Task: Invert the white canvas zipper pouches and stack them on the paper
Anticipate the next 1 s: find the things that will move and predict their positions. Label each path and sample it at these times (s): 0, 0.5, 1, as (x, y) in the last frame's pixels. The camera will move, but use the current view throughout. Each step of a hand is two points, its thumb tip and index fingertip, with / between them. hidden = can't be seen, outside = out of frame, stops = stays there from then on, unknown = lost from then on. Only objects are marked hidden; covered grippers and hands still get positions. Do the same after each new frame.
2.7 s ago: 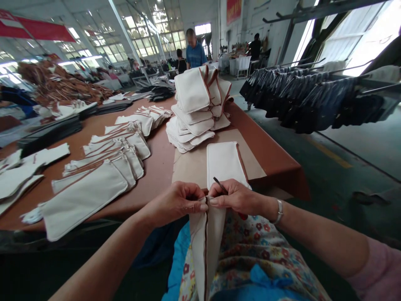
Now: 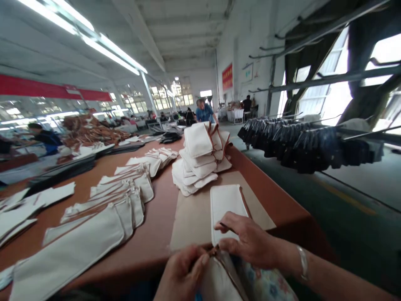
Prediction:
white canvas zipper pouch: (221, 280) (170, 177) (193, 134)
white canvas zipper pouch: (228, 207) (228, 207) (228, 198)
thin metal tool with red handle: (228, 228) (200, 140) (248, 191)
right hand: (220, 250)/(219, 238) (190, 152)/(193, 154) (236, 185)/(237, 188)

